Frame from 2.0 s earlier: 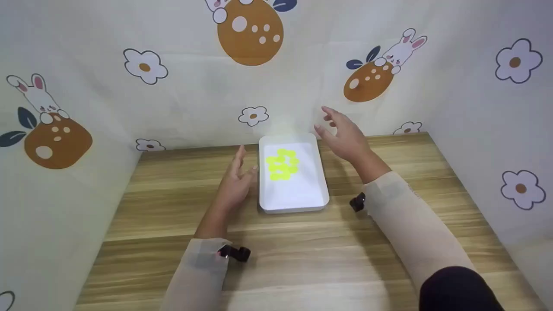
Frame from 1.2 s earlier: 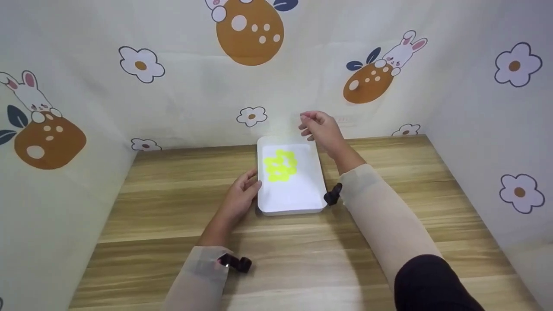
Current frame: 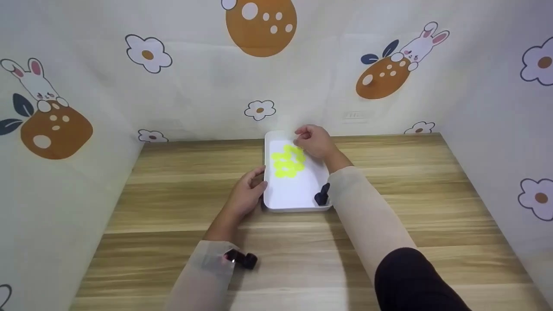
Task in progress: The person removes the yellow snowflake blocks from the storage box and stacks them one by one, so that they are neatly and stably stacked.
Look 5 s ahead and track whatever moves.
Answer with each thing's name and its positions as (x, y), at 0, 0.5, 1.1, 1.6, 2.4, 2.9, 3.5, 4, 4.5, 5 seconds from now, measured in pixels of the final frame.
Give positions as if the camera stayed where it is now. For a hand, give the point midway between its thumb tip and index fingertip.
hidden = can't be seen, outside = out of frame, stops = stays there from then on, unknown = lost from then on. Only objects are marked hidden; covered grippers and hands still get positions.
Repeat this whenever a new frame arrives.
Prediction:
yellow snowflake block: (297, 150) (297, 150) (296, 148) (296, 143) (315, 125) (337, 130) (354, 140) (357, 149) (355, 152) (355, 154)
right hand: (292, 141) (294, 150) (292, 151) (294, 143) (313, 123) (335, 129) (353, 139) (357, 149) (356, 153) (359, 153)

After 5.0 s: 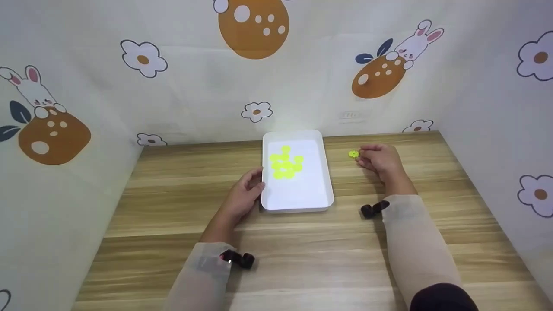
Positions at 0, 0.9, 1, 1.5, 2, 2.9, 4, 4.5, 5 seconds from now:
right hand: (357, 152) (337, 142) (333, 141) (310, 134) (294, 141) (297, 159) (293, 159) stops

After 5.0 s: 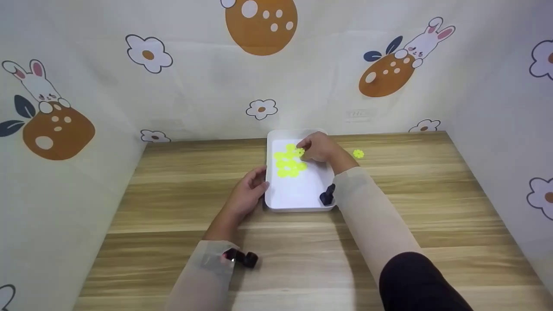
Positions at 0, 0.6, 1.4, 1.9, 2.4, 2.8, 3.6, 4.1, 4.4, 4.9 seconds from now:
yellow snowflake block: (300, 152) (295, 139) (331, 124) (352, 134) (360, 141) (359, 148) (359, 152) stops
right hand: (297, 157) (292, 144) (327, 130) (348, 138) (355, 145) (355, 153) (355, 156) (355, 154) (350, 146) (324, 148)

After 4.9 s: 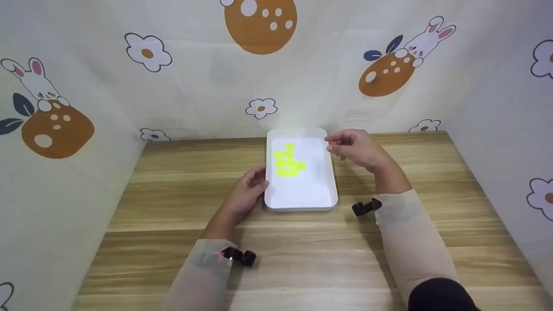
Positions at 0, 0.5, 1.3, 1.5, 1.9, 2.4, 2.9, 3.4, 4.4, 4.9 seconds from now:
yellow snowflake block: (302, 165) (302, 165) (302, 165) (302, 165) (300, 166) (301, 165) (300, 161) (300, 161) (319, 138) (347, 136)
right hand: (324, 147) (300, 146) (293, 157) (295, 161) (298, 166) (300, 169) (298, 166) (299, 166) (315, 143) (343, 141)

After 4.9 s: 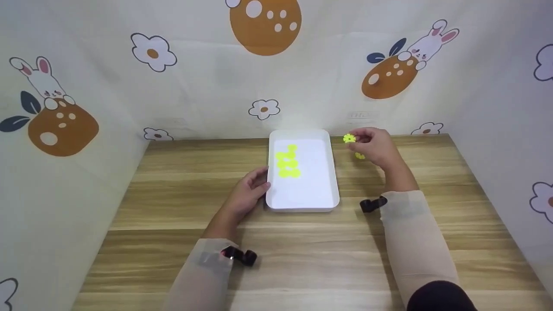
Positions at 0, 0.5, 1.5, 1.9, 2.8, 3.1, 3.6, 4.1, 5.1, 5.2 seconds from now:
yellow snowflake block: (349, 138) (360, 145) (361, 154) (360, 155) hidden hidden (361, 155) stops
right hand: (346, 143) (355, 150) (357, 157) (359, 151) (330, 140) (312, 136) (291, 133) (287, 137) (290, 148) (289, 148)

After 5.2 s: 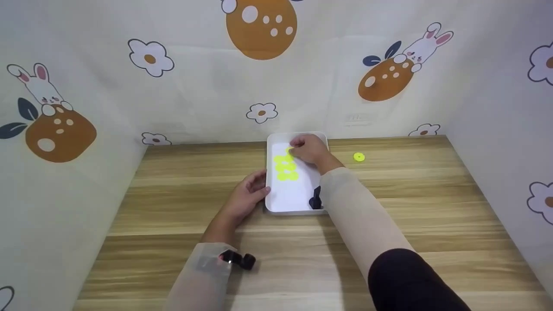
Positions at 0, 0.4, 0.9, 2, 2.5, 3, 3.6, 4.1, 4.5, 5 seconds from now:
yellow snowflake block: (290, 151) (291, 151) (292, 148) (296, 125) (333, 130) (351, 137) (362, 150) (361, 154) stops
right hand: (288, 151) (288, 152) (290, 151) (296, 123) (333, 130) (350, 134) (362, 148) (363, 153) stops

